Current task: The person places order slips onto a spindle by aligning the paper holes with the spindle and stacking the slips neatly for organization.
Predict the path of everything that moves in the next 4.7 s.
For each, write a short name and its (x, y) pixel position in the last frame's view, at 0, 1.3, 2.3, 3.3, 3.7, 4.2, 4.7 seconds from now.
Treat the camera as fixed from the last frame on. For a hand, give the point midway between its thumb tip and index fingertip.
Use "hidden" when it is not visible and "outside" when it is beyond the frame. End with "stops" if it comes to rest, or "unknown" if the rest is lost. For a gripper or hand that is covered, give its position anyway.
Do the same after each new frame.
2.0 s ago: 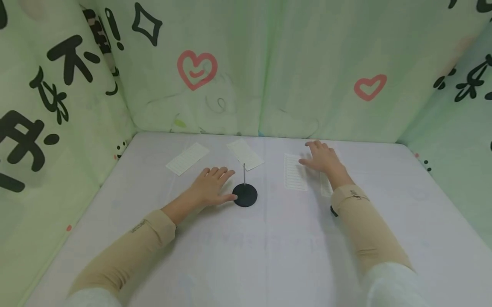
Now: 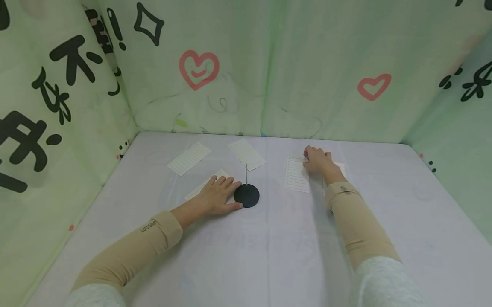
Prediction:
white lined order slip: (298, 173) (296, 169) (288, 174) (268, 214) (264, 213) (262, 185) (266, 184)
left hand: (248, 193) (248, 193) (245, 184) (254, 186) (254, 186) (247, 163) (249, 162)
right hand: (311, 160) (316, 156) (305, 156) (275, 185) (275, 187) (281, 193) (286, 192)

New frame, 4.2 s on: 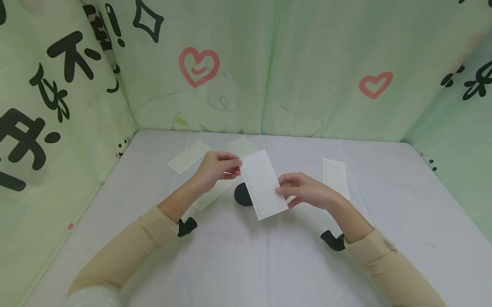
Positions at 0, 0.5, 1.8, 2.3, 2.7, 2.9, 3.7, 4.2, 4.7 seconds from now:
white lined order slip: (263, 184) (267, 183) (270, 182) (268, 182) (268, 183) (269, 189) (267, 204) stops
left hand: (248, 162) (250, 161) (255, 161) (254, 161) (253, 164) (251, 171) (251, 185) (251, 189) (251, 190)
right hand: (281, 191) (287, 191) (289, 191) (287, 191) (287, 192) (288, 196) (288, 208) (287, 212) (287, 213)

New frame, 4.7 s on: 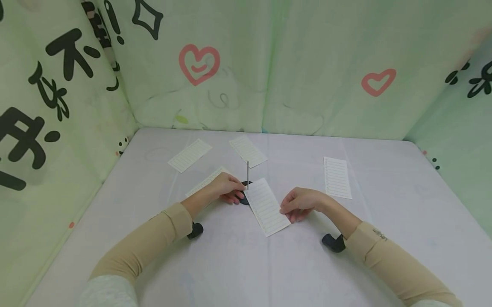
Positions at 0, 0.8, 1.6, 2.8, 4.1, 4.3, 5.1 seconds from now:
white lined order slip: (337, 177) (337, 177) (337, 177) (337, 177) (328, 177) (323, 177) (289, 198)
right hand: (288, 212) (296, 192) (334, 167) (346, 163) (341, 158) (336, 158) (293, 174)

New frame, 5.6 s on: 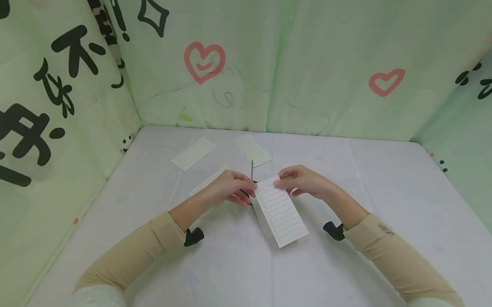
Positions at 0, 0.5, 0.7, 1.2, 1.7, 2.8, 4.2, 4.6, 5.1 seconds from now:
white lined order slip: (280, 211) (279, 213) (276, 207) (274, 187) (274, 181) (273, 180) (274, 191) (272, 200) (270, 205)
left hand: (262, 187) (262, 189) (260, 184) (256, 168) (256, 160) (257, 158) (258, 171) (256, 181) (255, 187)
right hand: (283, 184) (280, 186) (282, 187) (292, 198) (295, 194) (294, 195) (295, 203) (295, 212) (294, 217)

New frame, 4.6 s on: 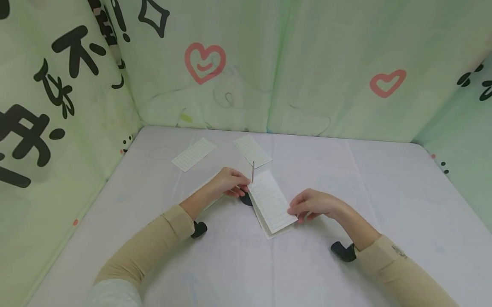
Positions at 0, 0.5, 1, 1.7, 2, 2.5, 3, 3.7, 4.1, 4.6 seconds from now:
right hand: (295, 213) (294, 219) (294, 221) (293, 220) (293, 185) (274, 149) (263, 145) (262, 148) stops

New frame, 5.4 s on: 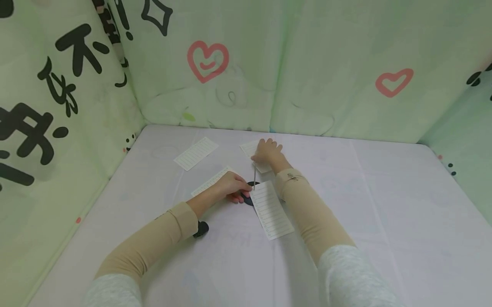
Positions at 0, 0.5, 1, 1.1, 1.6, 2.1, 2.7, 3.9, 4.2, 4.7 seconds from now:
white lined order slip: (256, 156) (260, 160) (265, 163) (265, 164) (266, 163) (271, 160) (284, 154) (283, 203) (280, 210) (275, 193)
left hand: (257, 189) (257, 189) (257, 189) (257, 189) (257, 189) (257, 189) (257, 189) (260, 177) (262, 186) (256, 172)
right hand: (263, 150) (261, 150) (266, 152) (266, 152) (266, 152) (275, 143) (297, 141) (288, 186) (284, 193) (292, 198)

